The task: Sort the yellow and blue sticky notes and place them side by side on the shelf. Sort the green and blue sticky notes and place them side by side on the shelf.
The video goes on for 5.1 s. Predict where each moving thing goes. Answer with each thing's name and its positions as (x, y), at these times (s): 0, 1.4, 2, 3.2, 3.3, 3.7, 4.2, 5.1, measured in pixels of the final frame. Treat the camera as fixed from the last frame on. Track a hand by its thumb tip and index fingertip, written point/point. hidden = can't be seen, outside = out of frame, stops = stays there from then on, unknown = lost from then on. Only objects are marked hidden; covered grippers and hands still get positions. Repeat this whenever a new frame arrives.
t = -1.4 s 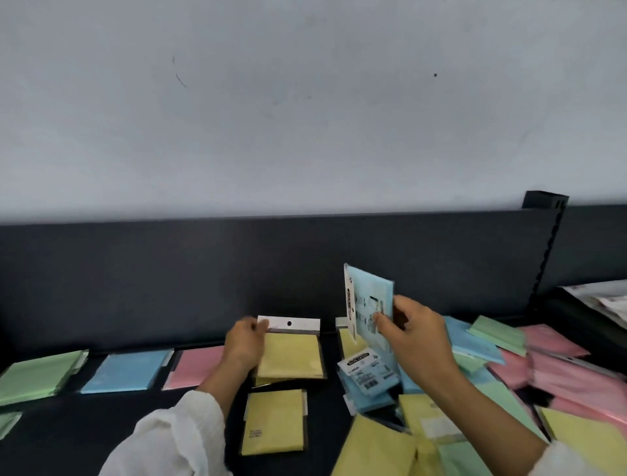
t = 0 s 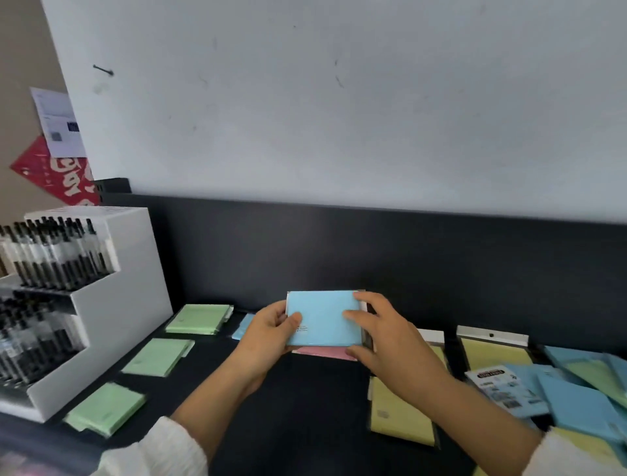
large blue sticky note pack: (324, 318) (267, 329) stops
green sticky note pack with white hang tab: (598, 378) (598, 378) (598, 378) (624, 392) (618, 390) (570, 304) (422, 307) (280, 288)
large blue sticky note pack: outside outside outside outside outside outside (556, 339) (454, 320)
left hand: (300, 314)/(312, 303) (299, 309)/(304, 297) (560, 411)/(551, 384) (591, 360)/(555, 360) (596, 373)/(551, 363) (544, 298)/(530, 297) (394, 302)/(385, 304) (255, 293)/(248, 294)
right hand: (341, 345)/(339, 304) (334, 330)/(328, 311) outside outside outside outside (600, 347)/(584, 338) (473, 340)/(490, 316)

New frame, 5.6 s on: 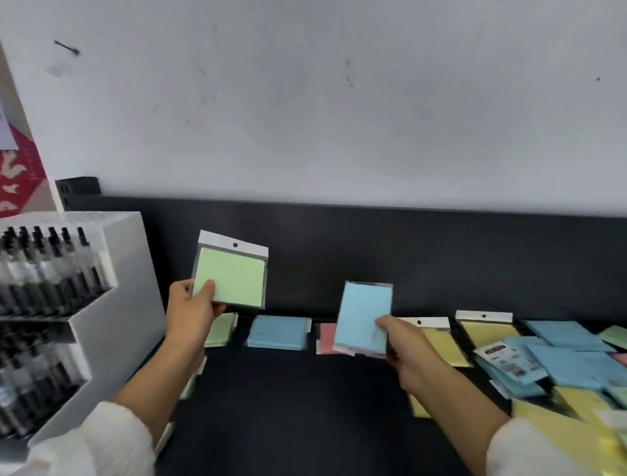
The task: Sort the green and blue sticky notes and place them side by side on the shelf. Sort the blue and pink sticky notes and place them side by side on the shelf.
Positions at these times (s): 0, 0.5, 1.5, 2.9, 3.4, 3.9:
green sticky note pack with white hang tab: (230, 274) (200, 295) (249, 318) (197, 324) stops
large blue sticky note pack: (363, 318) (288, 322) (294, 322) stops
left hand: (205, 279)/(202, 279) (171, 301)/(171, 302) (226, 326)/(214, 306) (278, 330)/(280, 310) (521, 361)/(509, 341) outside/(613, 360)
right hand: (377, 325)/(371, 323) (285, 328)/(282, 327) (269, 322)/(263, 322) (319, 320)/(310, 309) (573, 351)/(551, 333) outside

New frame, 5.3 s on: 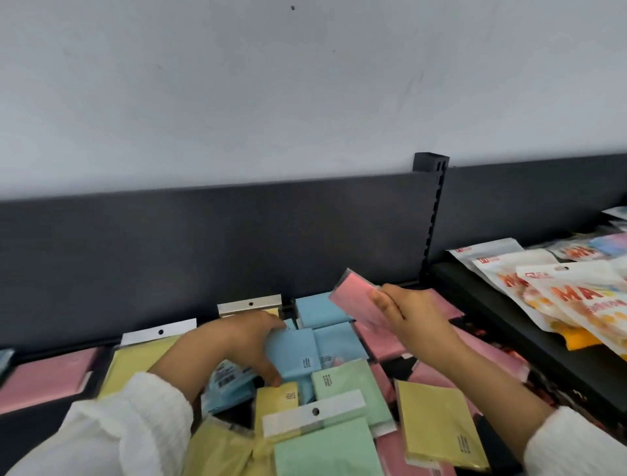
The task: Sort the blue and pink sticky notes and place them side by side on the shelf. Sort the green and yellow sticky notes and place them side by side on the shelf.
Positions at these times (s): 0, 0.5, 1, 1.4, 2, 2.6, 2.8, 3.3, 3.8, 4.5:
large pink sticky note pack: (361, 299) (342, 304) (234, 317) (101, 363) (30, 373) (43, 377) stops
square blue sticky note pack: (293, 352) (270, 312) (20, 360) outside outside outside outside outside outside outside
left hand: (280, 381)/(289, 334) (271, 344)/(258, 303) (32, 406)/outside outside outside outside outside outside outside (40, 448)/(65, 425)
right hand: (369, 291)/(383, 314) (351, 290)/(364, 319) (224, 301)/(251, 337) (55, 356)/(53, 381) outside outside outside outside outside (170, 373)/(166, 358)

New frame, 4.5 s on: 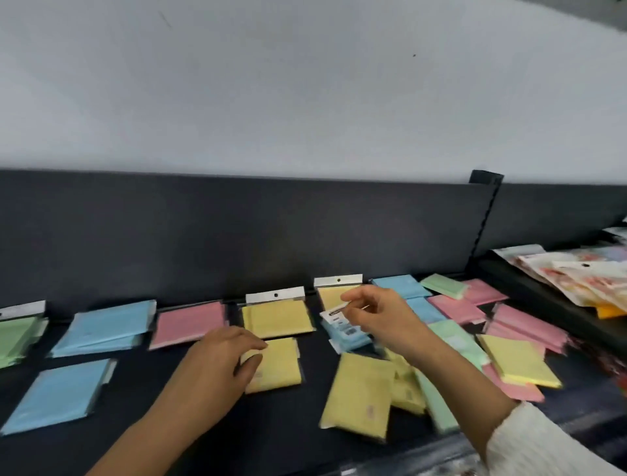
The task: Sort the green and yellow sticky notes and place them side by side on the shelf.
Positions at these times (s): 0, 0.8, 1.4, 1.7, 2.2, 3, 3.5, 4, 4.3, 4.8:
green sticky note pack with white hang tab: (438, 404) (438, 404) (425, 361) (429, 365) (399, 339) (167, 378) (133, 385) (104, 391) (18, 387) outside
square yellow sticky note pack: (519, 360) (519, 360) (519, 360) (523, 338) (491, 309) (304, 334) (276, 358) stops
left hand: (263, 352)/(273, 340) (492, 378)/(452, 322) (449, 331)/(422, 296) (429, 310)/(434, 313) (382, 284)/(390, 297) (118, 319)/(123, 331) (101, 313)/(101, 332) (60, 344)/(56, 329) outside outside
right hand: (344, 309)/(339, 299) (501, 342)/(478, 314) (505, 361)/(490, 338) (504, 329)/(505, 317) (481, 288)/(479, 280) (312, 310)/(311, 293) (285, 331)/(297, 305) (134, 359)/(127, 360) (61, 362)/(58, 361) (26, 339)/(5, 340)

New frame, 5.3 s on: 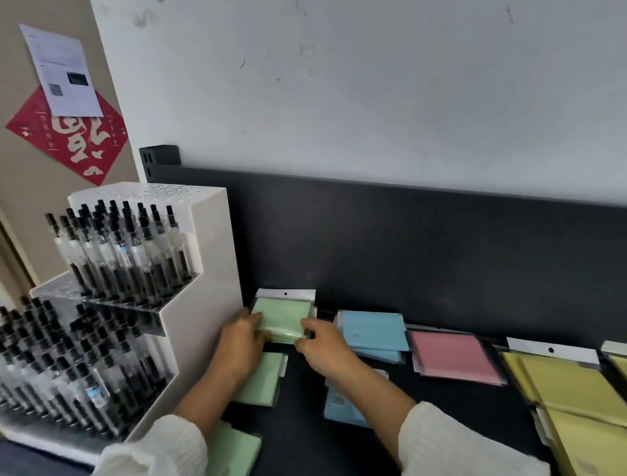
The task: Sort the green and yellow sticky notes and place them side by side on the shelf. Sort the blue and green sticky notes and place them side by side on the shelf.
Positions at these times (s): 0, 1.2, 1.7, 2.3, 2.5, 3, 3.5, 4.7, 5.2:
square green sticky note pack: outside outside outside outside outside outside outside (325, 443) (261, 377)
left hand: (268, 332)/(262, 314) outside outside outside outside outside outside (287, 398)/(294, 381) (234, 359)/(243, 341)
right hand: (300, 339)/(299, 327) outside outside outside outside outside (521, 417)/(522, 426) (363, 448)/(345, 421) (283, 403)/(289, 392)

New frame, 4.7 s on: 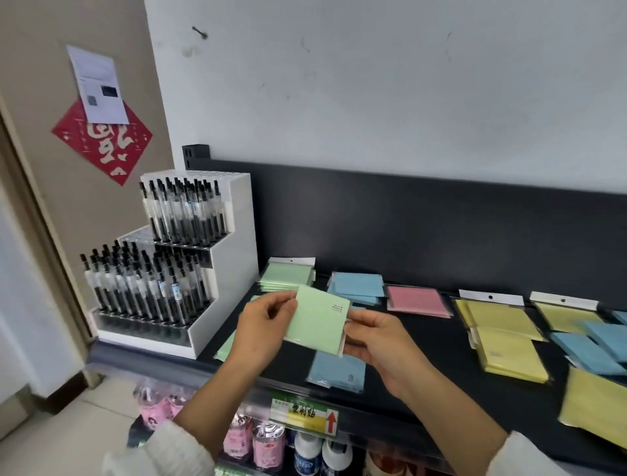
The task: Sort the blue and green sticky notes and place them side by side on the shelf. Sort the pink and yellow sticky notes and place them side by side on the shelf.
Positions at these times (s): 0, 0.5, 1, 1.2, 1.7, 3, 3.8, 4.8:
square green sticky note pack: (317, 320) (276, 304) (273, 308) (260, 308) stops
small pink sticky note pack: outside outside outside outside outside outside outside (442, 377)
square pink sticky note pack: outside outside outside outside outside outside outside (537, 351)
left hand: (293, 299)/(298, 291) (255, 291)/(260, 282) (262, 297)/(259, 291) (303, 291)/(299, 276) (492, 324)/(491, 312) outside outside (450, 402)/(437, 340)
right hand: (341, 326)/(330, 312) (289, 315)/(293, 314) (282, 311)/(277, 304) (324, 293)/(325, 275) (592, 336)/(575, 313) outside outside (517, 377)/(503, 312)

